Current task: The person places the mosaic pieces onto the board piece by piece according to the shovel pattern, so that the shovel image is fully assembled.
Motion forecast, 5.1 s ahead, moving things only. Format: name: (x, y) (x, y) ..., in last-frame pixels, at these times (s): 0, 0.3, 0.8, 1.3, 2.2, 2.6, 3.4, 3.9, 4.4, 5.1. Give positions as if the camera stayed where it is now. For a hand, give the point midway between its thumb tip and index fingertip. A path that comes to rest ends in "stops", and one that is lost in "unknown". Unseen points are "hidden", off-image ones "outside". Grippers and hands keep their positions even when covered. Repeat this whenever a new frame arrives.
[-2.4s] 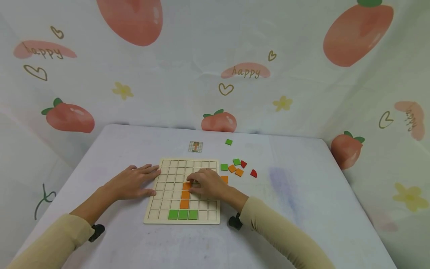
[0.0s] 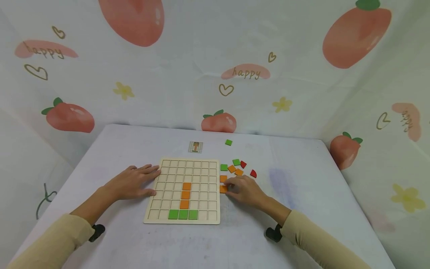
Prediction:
orange square tile: (223, 189) (223, 188) (219, 182) (201, 181) (190, 178) stops
right hand: (223, 191) (222, 189) (218, 183) (199, 181) (188, 179) (187, 178) (198, 180) (216, 179) stops

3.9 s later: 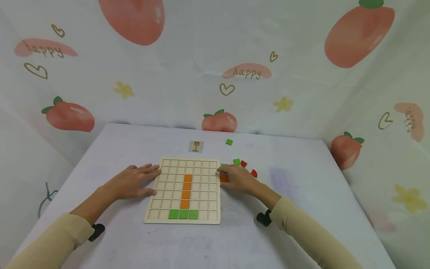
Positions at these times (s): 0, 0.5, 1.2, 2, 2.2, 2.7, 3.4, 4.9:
orange square tile: (224, 179) (224, 178) (221, 177) (199, 178) stops
right hand: (217, 179) (222, 178) (219, 177) (197, 179) (195, 179) (194, 179) (199, 178) (238, 173)

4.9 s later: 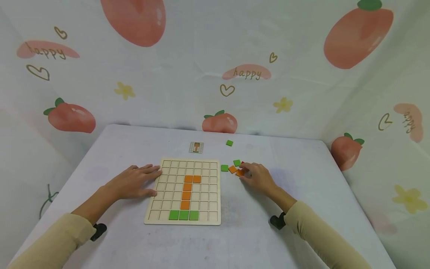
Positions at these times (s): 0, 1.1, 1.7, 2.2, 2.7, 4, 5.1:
orange square tile: (239, 173) (221, 166) (202, 165) (192, 169) (190, 170) stops
right hand: (238, 174) (219, 165) (199, 166) (189, 168) (186, 169) (189, 171) (229, 169)

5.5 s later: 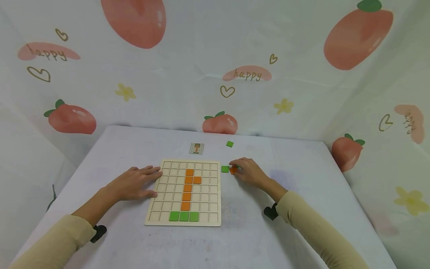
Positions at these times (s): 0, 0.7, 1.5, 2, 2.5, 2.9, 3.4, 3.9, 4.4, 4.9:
orange square tile: (233, 170) (232, 170) (206, 171) (190, 176) (183, 179) stops
right hand: (230, 170) (229, 170) (202, 170) (185, 176) (179, 179) (177, 178) (176, 179) (177, 178) (200, 173) (237, 169)

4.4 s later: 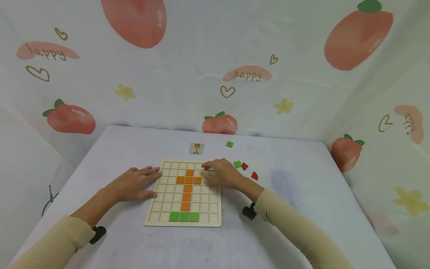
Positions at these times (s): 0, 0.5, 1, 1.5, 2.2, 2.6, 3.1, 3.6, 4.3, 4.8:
red quarter-circle tile: (245, 166) (245, 166) (244, 166) (244, 166) (242, 166) (230, 165) (205, 167) (190, 168) (187, 168) (182, 166)
right hand: (200, 173) (237, 169) (243, 167) (242, 166) (240, 165) (228, 164) (203, 166) (187, 168) (183, 167) (179, 165)

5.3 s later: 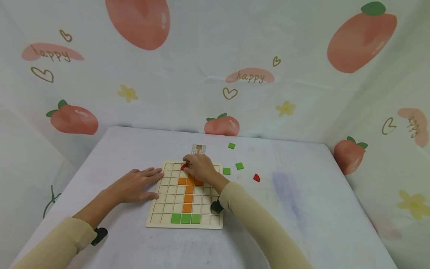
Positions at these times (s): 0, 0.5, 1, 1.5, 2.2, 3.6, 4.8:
red quarter-circle tile: (257, 178) (257, 178) (257, 178) (257, 178) (256, 177) (226, 166) (202, 165)
right hand: (180, 166) (184, 165) (207, 167) (242, 168) (254, 177) (222, 166) (196, 166)

